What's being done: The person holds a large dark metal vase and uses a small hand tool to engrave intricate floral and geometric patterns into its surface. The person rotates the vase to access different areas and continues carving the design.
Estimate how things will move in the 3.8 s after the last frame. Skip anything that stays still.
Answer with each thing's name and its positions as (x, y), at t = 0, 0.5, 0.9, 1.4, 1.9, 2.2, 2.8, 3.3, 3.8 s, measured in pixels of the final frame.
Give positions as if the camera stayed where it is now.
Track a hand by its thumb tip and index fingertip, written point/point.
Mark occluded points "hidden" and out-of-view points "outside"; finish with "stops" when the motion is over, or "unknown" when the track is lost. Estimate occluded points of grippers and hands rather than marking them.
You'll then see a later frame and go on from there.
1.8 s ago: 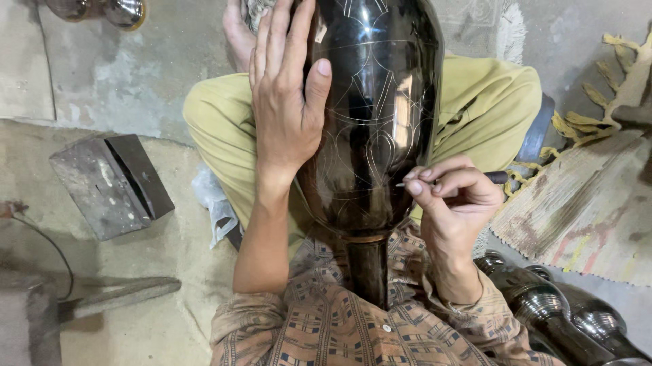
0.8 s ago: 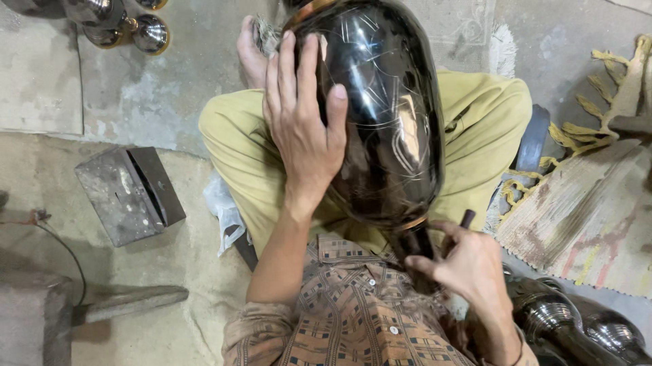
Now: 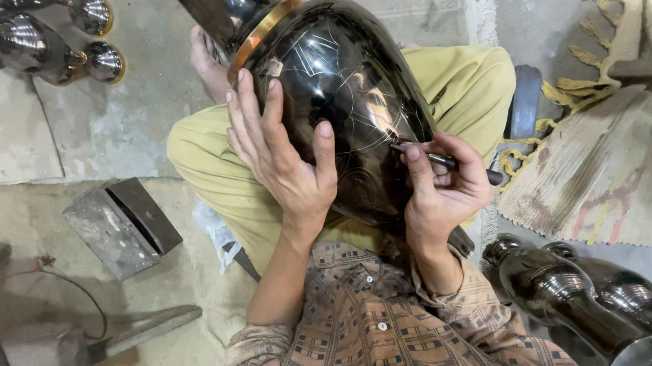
small dark-handled engraving tool: (446, 162) (447, 166) (443, 167) (440, 167) (437, 169) (434, 170) (432, 166) (427, 165) (422, 162)
right hand: (415, 149)/(437, 137) (414, 148)/(427, 151) (408, 150)/(418, 157) (402, 153)/(410, 160) (398, 156)/(406, 161) (394, 158)/(402, 166) (391, 159)/(398, 167) (384, 161)/(393, 168) (382, 161)/(388, 168)

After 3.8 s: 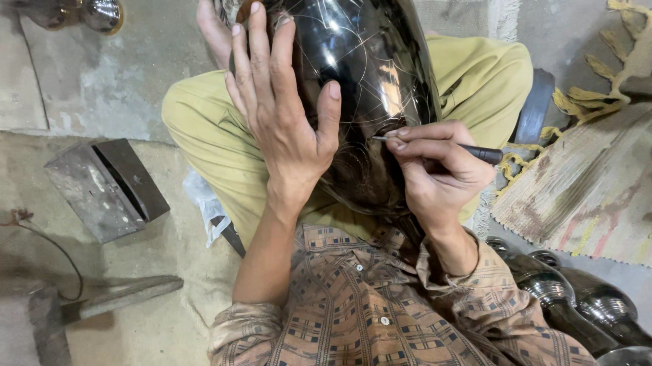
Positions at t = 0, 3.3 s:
small dark-handled engraving tool: (438, 147) (418, 109)
right hand: (395, 143)/(402, 151) (388, 136)/(379, 148)

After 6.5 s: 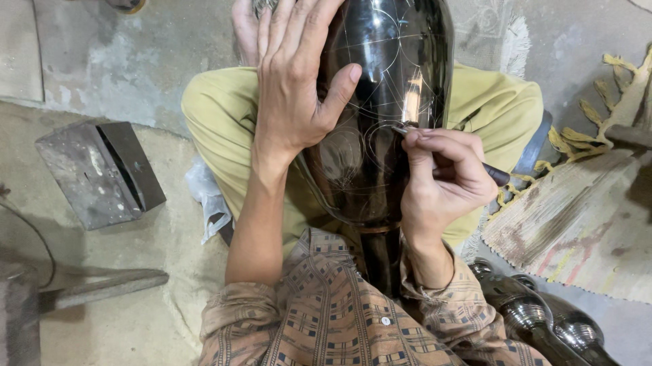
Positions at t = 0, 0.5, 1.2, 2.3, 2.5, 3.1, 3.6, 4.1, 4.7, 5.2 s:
small dark-handled engraving tool: (450, 154) (449, 152) (450, 141) (454, 131) (454, 132) (456, 131) (459, 138) (460, 148) (453, 148) (457, 230)
left hand: (359, 66)/outside (359, 67)/outside (355, 67)/outside (354, 64)/outside (354, 64)/outside (352, 64)/outside (347, 66)/outside (348, 69)/outside (346, 73)/outside (373, 65)/outside
right hand: (411, 133)/(421, 138) (404, 136)/(415, 142) (408, 140)/(412, 143) (416, 143)/(416, 152) (418, 146)/(417, 155) (419, 151)/(417, 161) (423, 156)/(428, 161) (417, 156)/(440, 128) (415, 161)/(420, 156) (411, 248)/(434, 205)

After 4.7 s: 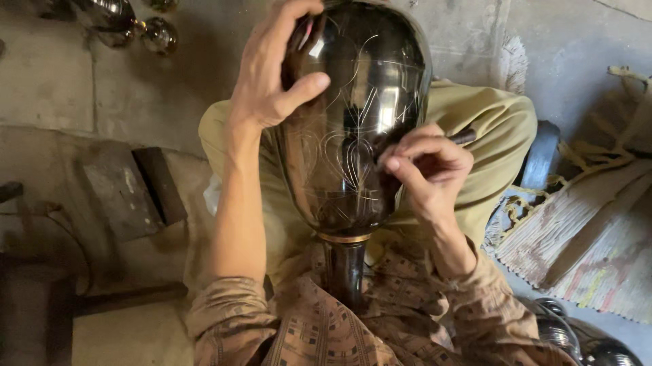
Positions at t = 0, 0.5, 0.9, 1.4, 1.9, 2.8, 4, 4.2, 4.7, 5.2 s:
large dark engraved metal vase: (352, 117) (374, 107) (387, 104) (381, 95) (379, 96) (376, 94) (372, 95) (373, 96) (379, 101) (385, 105)
small dark-handled engraving tool: (430, 148) (456, 234) (510, 189) (459, 151) (461, 153) (459, 151) (453, 152) (455, 152) (462, 129) (461, 99)
left hand: (323, 84)/(312, 18) (349, 77)/(314, 13) (357, 113)/(305, 59) (357, 114)/(305, 61) (355, 116)/(306, 60) (355, 115)/(308, 60) (350, 115)/(305, 61) (352, 115)/(307, 61) (353, 116)/(309, 60) (354, 120)/(310, 61)
right hand: (395, 162)/(401, 157) (409, 252)/(434, 210) (471, 189)/(488, 165) (427, 136)/(439, 130) (429, 137)/(432, 139) (427, 136)/(430, 140) (419, 143)/(422, 150) (417, 145)/(420, 151) (431, 129)/(437, 135) (430, 127)/(433, 127)

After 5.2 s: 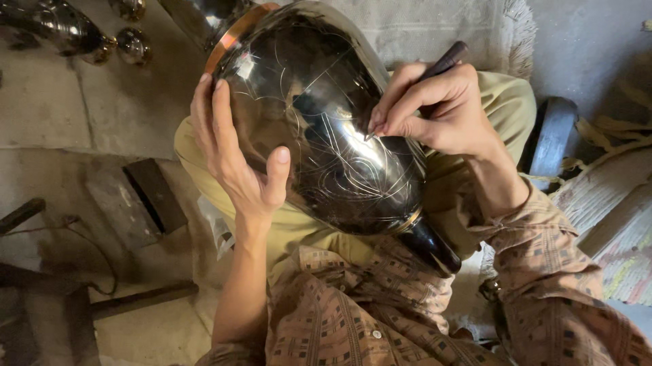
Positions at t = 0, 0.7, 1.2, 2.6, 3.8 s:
small dark-handled engraving tool: (418, 87) (416, 89) (420, 89) (430, 96) (440, 123)
right hand: (384, 129)/(389, 129) (391, 131)/(389, 134) (388, 130)/(392, 132) (391, 131)/(396, 132) (399, 140)/(405, 143)

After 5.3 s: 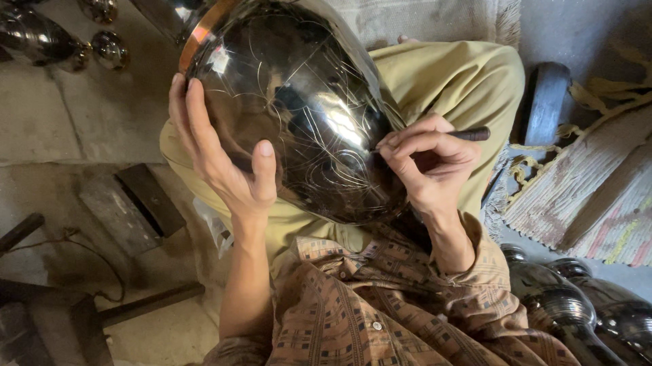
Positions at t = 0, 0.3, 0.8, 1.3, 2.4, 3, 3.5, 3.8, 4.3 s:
large dark engraved metal vase: hidden (302, 108) (303, 109) hidden (304, 108) (300, 114) (305, 114) (298, 124) (302, 129)
small dark-handled engraving tool: (430, 142) (432, 148) (432, 157) (431, 165) (429, 169) (474, 165) (451, 187) (426, 203) (427, 211)
right hand: (387, 150)/(397, 153) (391, 154)/(398, 158) (392, 158)/(399, 166) (392, 165)/(397, 173) (394, 174)/(395, 180) (442, 169)/(456, 161) (403, 215)/(427, 174) (378, 238)/(403, 191) (372, 249)/(411, 192)

